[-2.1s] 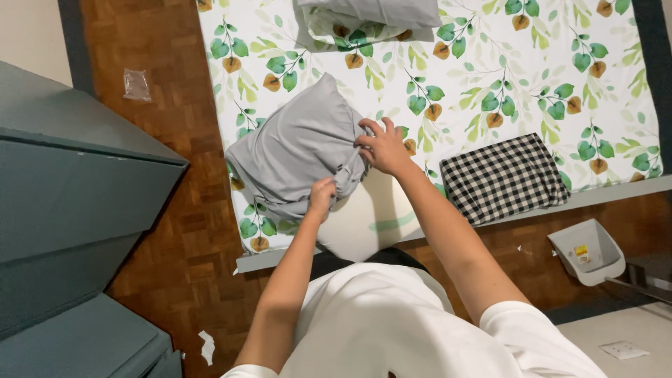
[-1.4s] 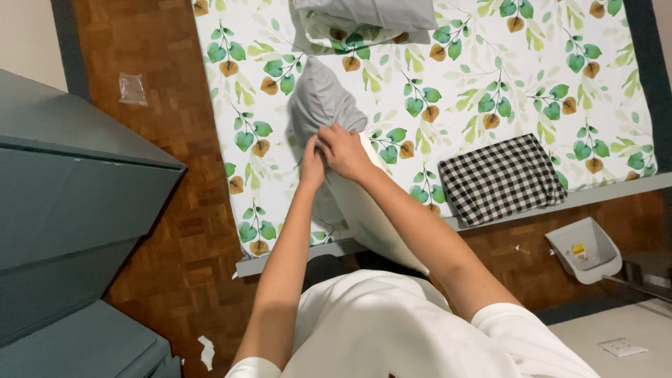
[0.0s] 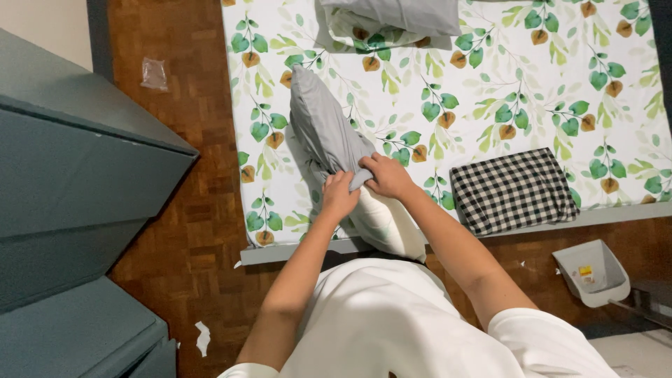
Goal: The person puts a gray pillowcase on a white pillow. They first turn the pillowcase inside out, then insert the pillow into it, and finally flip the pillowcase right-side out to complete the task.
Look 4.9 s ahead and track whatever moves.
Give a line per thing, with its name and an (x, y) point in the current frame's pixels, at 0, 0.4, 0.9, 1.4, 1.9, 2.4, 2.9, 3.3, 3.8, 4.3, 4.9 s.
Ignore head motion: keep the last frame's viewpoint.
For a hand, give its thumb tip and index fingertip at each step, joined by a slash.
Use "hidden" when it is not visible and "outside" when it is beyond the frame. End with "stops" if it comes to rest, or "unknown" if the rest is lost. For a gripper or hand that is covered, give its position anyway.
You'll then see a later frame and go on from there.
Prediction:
gray pillowcase: (324, 128) (320, 124) (330, 126) (332, 132) (332, 136) (333, 129) (322, 141) (306, 151) (325, 101) (327, 115) (358, 108)
white pillow: (384, 218) (371, 222) (361, 225) (358, 230) (361, 236) (363, 241) (359, 236) (357, 232) (402, 179) (380, 207) (401, 200)
left hand: (357, 192)/(353, 182) (350, 174)/(348, 164) (352, 185)/(344, 157) (353, 194)/(353, 185) (348, 212)/(345, 198) (353, 210)/(358, 180) (332, 214)/(341, 209) (331, 227)/(324, 217) (329, 186)/(319, 161) (334, 184)/(340, 178) (347, 203)/(340, 188)
right hand: (369, 182)/(363, 166) (355, 173)/(355, 166) (368, 187)/(368, 176) (368, 191)/(361, 184) (366, 204)/(357, 193) (356, 206)/(357, 195) (360, 206)/(352, 196) (350, 196)/(345, 191) (327, 178)/(322, 172) (363, 170)/(361, 163) (375, 151)/(379, 148)

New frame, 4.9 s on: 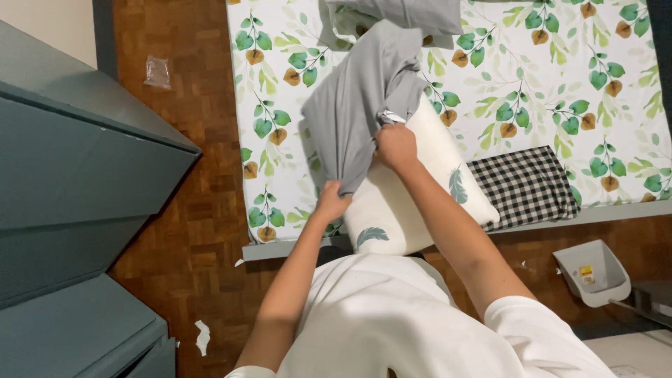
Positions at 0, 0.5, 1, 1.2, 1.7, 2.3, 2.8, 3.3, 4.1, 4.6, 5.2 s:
gray pillowcase: (361, 103) (346, 89) (303, 103) (305, 96) (365, 79) (355, 111) (352, 125) (370, 133) (339, 109) (327, 115) (322, 103)
white pillow: (404, 194) (398, 186) (383, 189) (382, 188) (383, 199) (380, 210) (376, 231) (381, 247) (359, 209) (352, 219) (357, 218)
left hand: (349, 198)/(342, 184) (353, 146)/(357, 138) (353, 152)/(348, 167) (351, 151)/(342, 167) (354, 151)/(333, 128) (361, 202)/(357, 191) (367, 207)/(353, 184) (367, 242)/(362, 230) (333, 175)/(330, 161) (321, 171)/(317, 161) (348, 174)/(331, 153)
right hand: (378, 145)/(382, 142) (368, 125)/(367, 123) (386, 118)/(363, 83) (377, 97)/(370, 87) (359, 130)/(353, 123) (388, 150)/(379, 119) (366, 204)/(371, 192) (386, 233)/(383, 220) (374, 165)/(378, 155) (356, 222)/(348, 161) (348, 152)/(347, 139)

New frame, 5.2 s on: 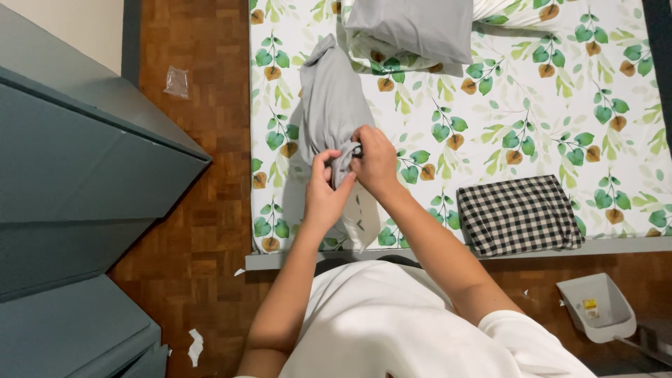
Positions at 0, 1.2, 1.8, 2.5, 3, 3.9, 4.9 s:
gray pillowcase: (334, 108) (334, 145) (332, 147) (360, 148) (372, 141) (371, 161) (358, 120)
white pillow: (359, 218) (387, 179) (383, 172) (375, 179) (384, 169) hidden (380, 128)
left hand: (354, 175)/(339, 155) (344, 170)/(334, 157) (317, 172)/(310, 161) (348, 172)/(338, 156) (305, 161)/(287, 142) (363, 165)/(355, 126) (312, 126)/(303, 121)
right hand: (355, 156)/(355, 143) (377, 167)/(375, 152) (406, 132)/(409, 130) (385, 178)/(381, 162) (454, 135)/(464, 119) (378, 161)/(366, 134) (398, 166)/(409, 153)

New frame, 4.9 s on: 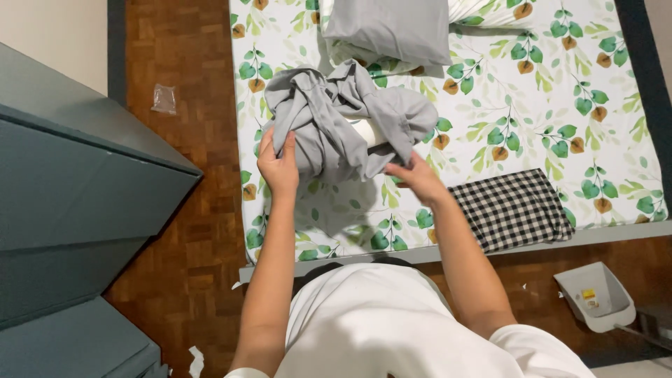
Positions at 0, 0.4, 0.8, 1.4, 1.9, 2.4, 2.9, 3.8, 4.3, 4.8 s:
gray pillowcase: (341, 124) (336, 121) (333, 123) (397, 106) (435, 177) (461, 198) (447, 197) (420, 185) (280, 138) (187, 181)
white pillow: (363, 130) (361, 116) hidden hidden hidden hidden hidden hidden hidden hidden
left hand: (295, 133)/(286, 128) (267, 139)/(278, 148) (248, 144)/(265, 145) (309, 141)/(314, 128) (365, 234)/(356, 220) (367, 234)/(355, 232) (368, 226)/(347, 231) (372, 215)/(353, 204) (299, 224)/(233, 197) (239, 230)/(195, 229)
right hand: (384, 167)/(394, 153) (444, 89)/(435, 87) (393, 92)/(435, 29) (356, 162)/(353, 134) (449, 183)/(465, 156) (403, 236)/(405, 218) (399, 229)/(405, 208) (377, 191)/(385, 175) (325, 176)/(321, 138) (296, 144)/(307, 127)

